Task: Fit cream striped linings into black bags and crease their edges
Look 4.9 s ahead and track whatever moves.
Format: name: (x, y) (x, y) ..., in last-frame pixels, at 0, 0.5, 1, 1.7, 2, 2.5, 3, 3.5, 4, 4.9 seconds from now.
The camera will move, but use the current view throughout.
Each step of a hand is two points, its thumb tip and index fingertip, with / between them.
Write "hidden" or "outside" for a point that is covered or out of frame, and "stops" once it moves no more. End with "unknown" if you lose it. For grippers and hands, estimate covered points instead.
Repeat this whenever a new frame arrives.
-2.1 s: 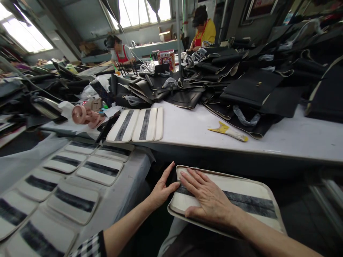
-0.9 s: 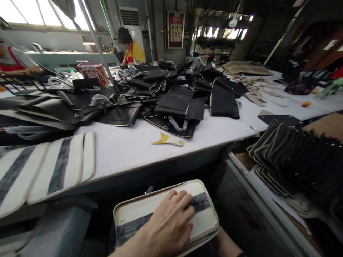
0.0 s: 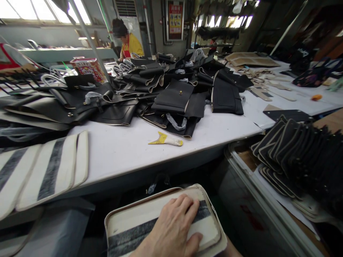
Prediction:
black bag with cream striped lining: (163, 225) (162, 226) (161, 226) (161, 227) (161, 227) (161, 224) (159, 225) (159, 224) (158, 228) (157, 229)
left hand: (202, 242)/(202, 205) (200, 237)/(200, 204) (201, 236)/(198, 206) (202, 233)/(197, 205) (204, 231)/(197, 213) (210, 227)/(200, 207) (211, 226)/(198, 206) (209, 226)/(203, 200) (209, 228)/(201, 202) (210, 229)/(206, 204)

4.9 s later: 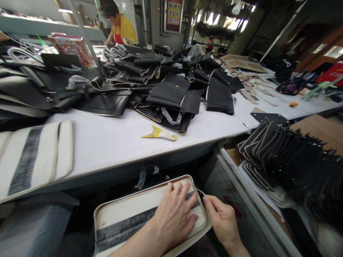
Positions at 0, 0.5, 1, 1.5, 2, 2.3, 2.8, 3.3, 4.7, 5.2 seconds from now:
black bag with cream striped lining: (150, 219) (149, 217) (149, 216) (149, 217) (147, 217) (147, 215) (144, 217) (146, 220) (156, 218) (151, 212)
left hand: (200, 216)/(198, 195) (200, 217)/(196, 194) (199, 218)/(196, 195) (200, 216)/(198, 189) (195, 215)/(199, 199) (194, 215)/(198, 199) (188, 216)/(194, 198) (182, 219)/(185, 215) (134, 213)/(137, 197) (164, 207)/(168, 201)
right hand: (204, 200)/(199, 201) (201, 197)/(200, 201) (200, 185)/(204, 200) (203, 203)/(198, 200) (204, 205)/(200, 195) (204, 207)/(199, 195) (198, 211)/(193, 200) (197, 195)/(200, 205) (183, 183)/(179, 194) unknown

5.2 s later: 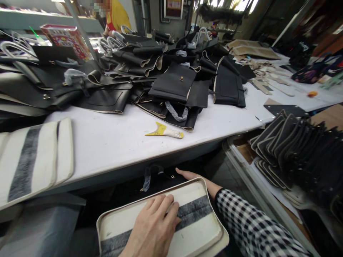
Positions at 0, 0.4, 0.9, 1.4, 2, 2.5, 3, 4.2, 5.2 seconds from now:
black bag with cream striped lining: (161, 223) (162, 219) (162, 217) (162, 215) (163, 213) (164, 207) (163, 213) (165, 226) (156, 235)
left hand: (175, 217)/(179, 208) (172, 210)/(177, 203) (176, 205)/(174, 198) (176, 211)/(177, 182) (178, 201)/(184, 186) (180, 186)/(185, 185) (183, 194)/(191, 183) (177, 198)/(182, 198) (128, 211)/(137, 205)

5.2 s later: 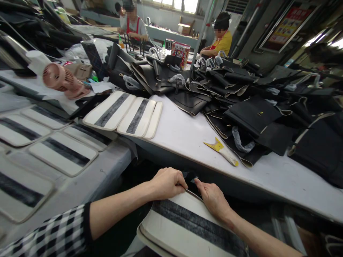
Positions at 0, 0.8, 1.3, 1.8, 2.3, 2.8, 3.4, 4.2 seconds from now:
black bag with cream striped lining: (193, 223) (185, 222) (177, 216) (176, 214) (175, 215) (172, 214) (183, 218) (198, 219)
left hand: (183, 189)/(189, 190) (178, 187)/(180, 187) unknown
right hand: (196, 179)/(198, 197) (183, 176)/(184, 192) (178, 176)/(181, 193) (177, 179)/(176, 190) (175, 178)/(177, 192) (167, 178)/(169, 194) (167, 181)/(168, 189) (226, 207)/(213, 202)

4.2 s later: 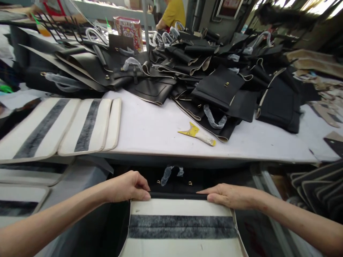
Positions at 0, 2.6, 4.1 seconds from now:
black bag with cream striped lining: (182, 225) (179, 227) (183, 233)
left hand: (150, 197)/(147, 199) outside outside
right hand: (209, 198)/(197, 195) (245, 255)/(235, 252) outside

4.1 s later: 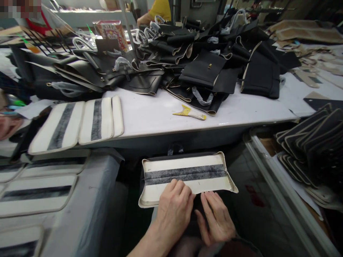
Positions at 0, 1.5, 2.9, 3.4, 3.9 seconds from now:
left hand: (190, 194)/(191, 201) (155, 202)/(155, 205) unknown
right hand: (200, 210)/(202, 196) (175, 218)/(172, 202) (154, 219)/(150, 205) (157, 224)/(154, 204) (190, 206)/(185, 190)

